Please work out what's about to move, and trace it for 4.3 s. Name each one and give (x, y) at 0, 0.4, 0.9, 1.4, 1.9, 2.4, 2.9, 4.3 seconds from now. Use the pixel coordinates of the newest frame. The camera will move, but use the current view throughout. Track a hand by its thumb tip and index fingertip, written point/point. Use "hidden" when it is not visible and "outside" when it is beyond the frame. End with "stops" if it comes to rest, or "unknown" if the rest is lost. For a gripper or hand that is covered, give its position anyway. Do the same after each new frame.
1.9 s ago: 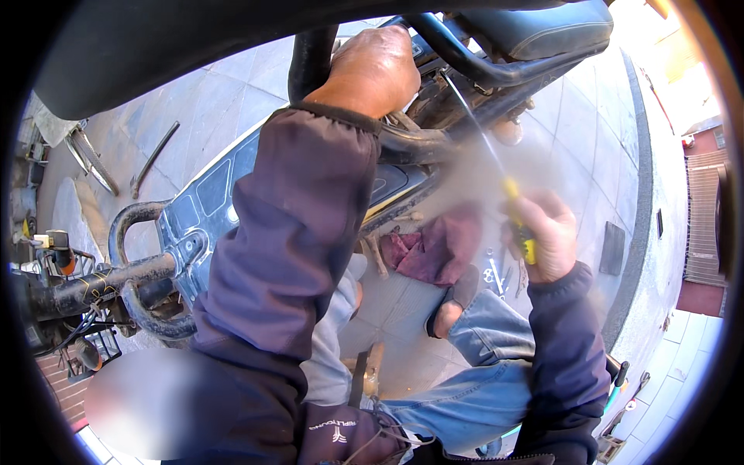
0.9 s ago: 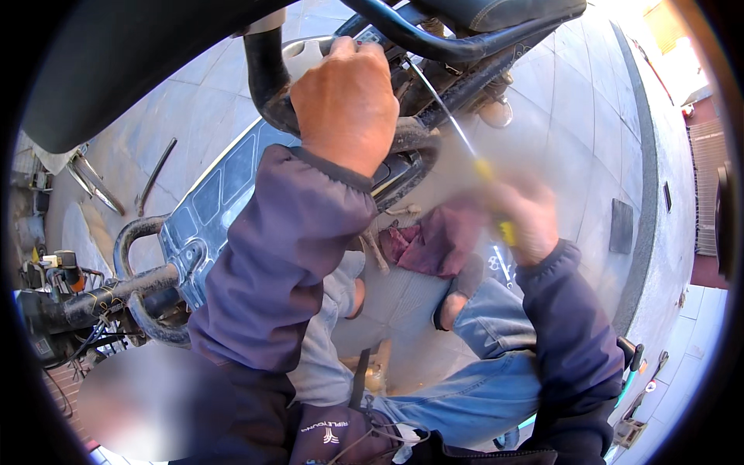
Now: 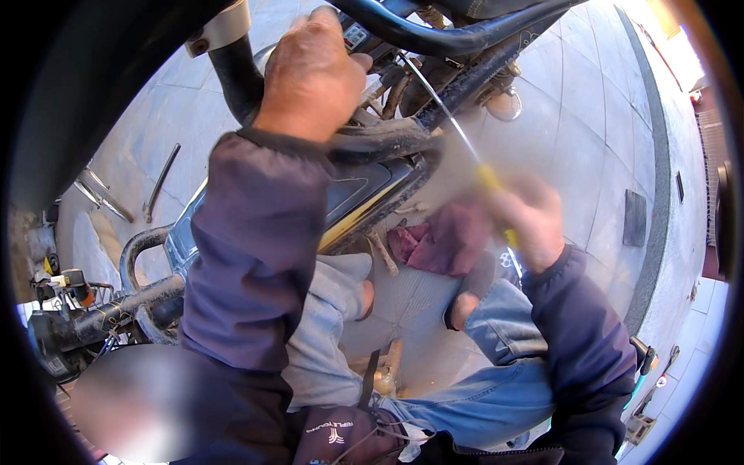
yellow-handled screwdriver: (486, 176) (484, 174) (469, 170) (473, 167) (472, 175) (471, 176) (469, 181) (474, 174)
black latch assembly with cables: (378, 53) (384, 57) (371, 53) (359, 41) (362, 44) (366, 41) (367, 44) (378, 45)
left hand: (360, 55)/(337, 30) (385, 63)/(378, 48) (387, 55)/(368, 35) (378, 49)/(354, 25) (373, 51)/(358, 31) (378, 54)/(360, 33) (380, 61)/(357, 34) (400, 51)/(377, 28)
right hand: (492, 190)/(489, 181) (489, 191)/(486, 182) (480, 194)/(474, 188) (485, 207)/(474, 172) (483, 214)/(478, 180) (483, 215)/(478, 178) (479, 219)/(477, 176) (485, 208)/(480, 165)

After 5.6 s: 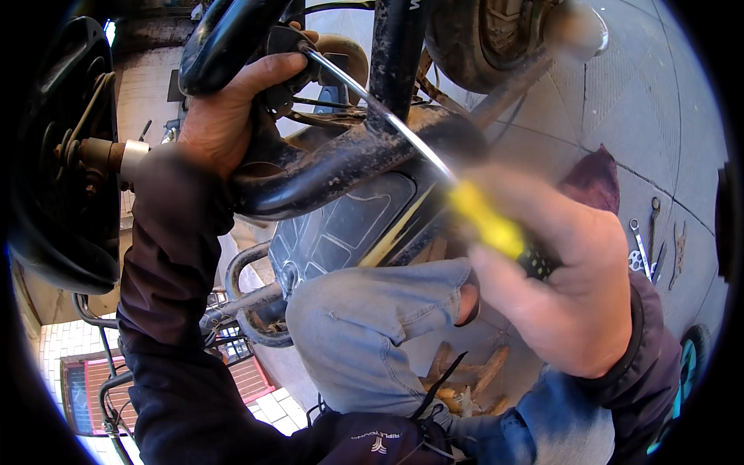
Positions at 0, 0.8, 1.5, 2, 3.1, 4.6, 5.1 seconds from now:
yellow-handled screwdriver: (465, 196) (464, 198) (463, 199) (463, 198) (452, 208) (568, 197) (565, 207)
black latch assembly with cables: (291, 56) (289, 60) (288, 59) (291, 54) (301, 72) (316, 64) (316, 66)
left hand: (301, 61)/(303, 36) (287, 88)/(287, 51) (287, 64)/(291, 39) (289, 74)/(290, 38) (299, 75)/(300, 51) (297, 71)/(290, 49) (302, 67)/(292, 37)
right hand: (494, 249)/(476, 183) (497, 249)/(474, 191) (491, 246)/(474, 189) (492, 243)/(477, 182) (493, 240)/(486, 173) (567, 203)/(570, 190) (375, 101)/(341, 72)

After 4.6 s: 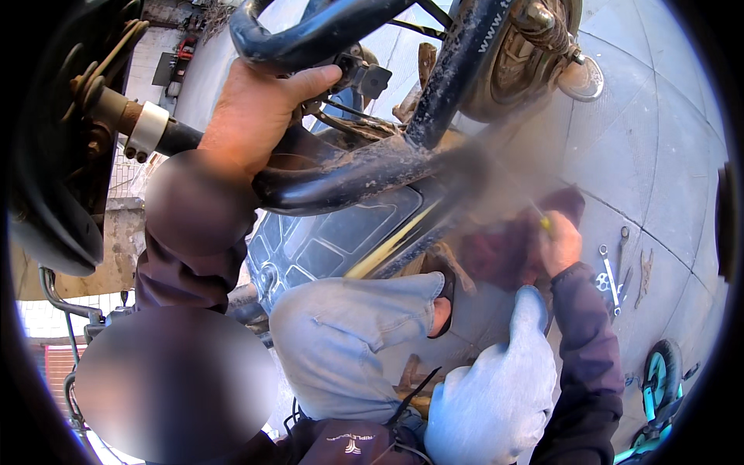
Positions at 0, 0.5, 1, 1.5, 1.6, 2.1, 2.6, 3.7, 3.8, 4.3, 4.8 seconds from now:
yellow-handled screwdriver: (544, 221) (513, 238) (430, 276) stops
black latch assembly with cables: (349, 72) (350, 74) (358, 61) (363, 55) (361, 58) (368, 57) hidden (369, 67) (371, 67) (365, 66) (360, 67)
left hand: (332, 75)/(324, 52) (341, 72)/(331, 41) (353, 68)/(326, 50) (343, 63)/(348, 39) (340, 62)/(347, 36) (350, 62)/(348, 38) (335, 81)/(342, 57) (345, 252)/(328, 206) (345, 251)/(326, 204) (350, 239)/(340, 199) (343, 239)/(342, 211)
right hand: (541, 227)/(545, 215) (434, 122)/(408, 90) (377, 87)/(379, 74) (374, 60)/(378, 52) (370, 67)/(374, 54) (363, 93)/(365, 85) (367, 64)/(361, 57) (356, 41)/(367, 43) (359, 41)/(371, 43) (353, 46)/(366, 52) (356, 59)/(364, 55)

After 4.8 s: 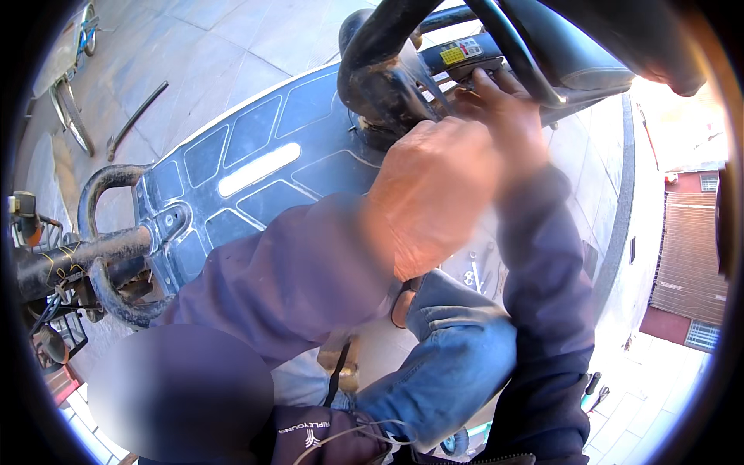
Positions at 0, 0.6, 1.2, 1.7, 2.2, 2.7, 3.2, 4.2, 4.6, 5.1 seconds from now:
left hand: (475, 184)/(487, 166) (480, 166)/(488, 152) (457, 76)/(437, 42) (460, 67)/(441, 44) (460, 67)/(443, 40) (454, 64)/(436, 39) (456, 67)/(438, 36) (457, 63)/(444, 40) stops
right hand: (476, 71)/(470, 68) (482, 63)/(470, 61) (478, 67)/(475, 56) (476, 74)/(466, 62) (479, 67)/(467, 58) (477, 75)/(463, 67) (469, 66)/(460, 57) (485, 123)/(471, 105) (471, 105)/(447, 97) (468, 98)/(472, 69)

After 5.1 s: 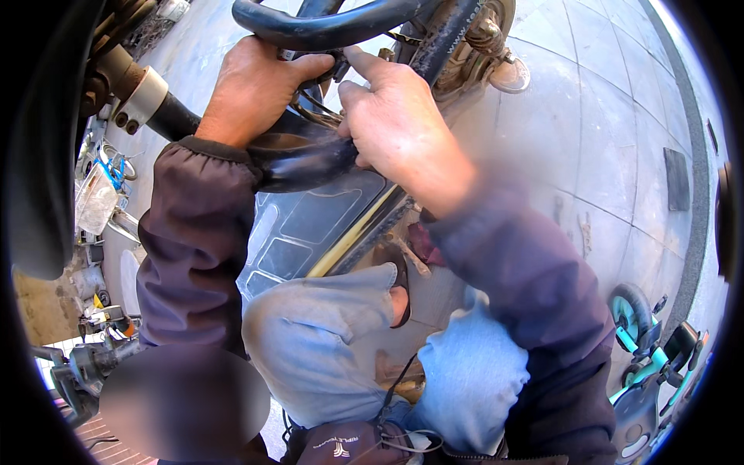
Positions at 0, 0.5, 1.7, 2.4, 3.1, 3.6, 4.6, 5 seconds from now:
yellow-handled screwdriver: hidden hidden (495, 218) (552, 178) (432, 97) (400, 97) (414, 96) (426, 93)
black latch assembly with cables: (330, 66) (321, 70) (313, 48) (300, 51) (304, 48) stops
left hand: (325, 61)/(311, 50) (324, 57)/(305, 51) (325, 52)/(302, 43) (314, 57)/(289, 40) (311, 54)/(290, 34) (320, 54)/(297, 33) (319, 52)/(300, 37) (318, 51)/(295, 44)
right hand: (350, 86)/(352, 47) (392, 129)/(380, 110) (520, 235)/(524, 225) (620, 231)/(608, 189) (527, 159)/(532, 128) (471, 153)/(492, 146) (463, 154)/(474, 121) (479, 160)/(485, 120)

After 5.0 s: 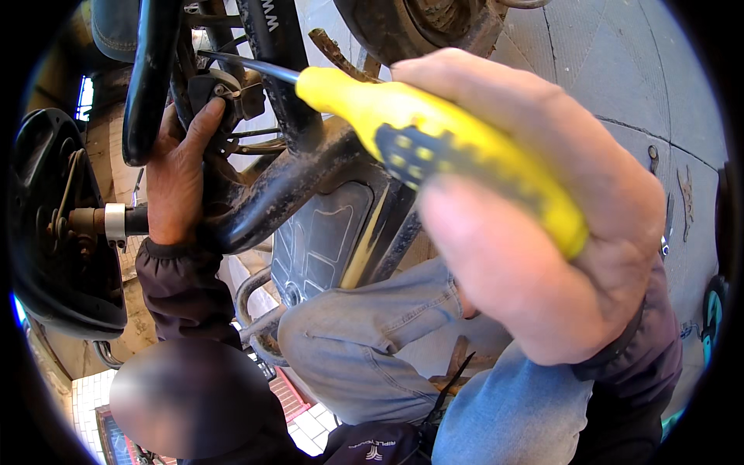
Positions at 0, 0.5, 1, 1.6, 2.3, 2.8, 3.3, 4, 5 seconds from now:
yellow-handled screwdriver: (325, 90) (301, 104) (357, 153) (342, 170) (571, 222) (558, 131) (339, 94) (357, 71) (333, 97)
left hand: (219, 101)/(216, 95) (218, 100)/(217, 91) (217, 102)/(219, 88) (221, 98)/(217, 86) (226, 104)/(218, 87) (227, 104)/(216, 81) (228, 105)/(217, 85) (225, 108)/(217, 89) (235, 103)/(231, 88)
right hand: (323, 235)/(359, 122) (306, 217)/(331, 119) (404, 358)/(427, 227) (370, 388)/(384, 242) (627, 303)/(608, 213) (631, 170)/(588, 139) (433, 101)/(403, 95) (429, 93)/(404, 80) (409, 124)/(379, 102)

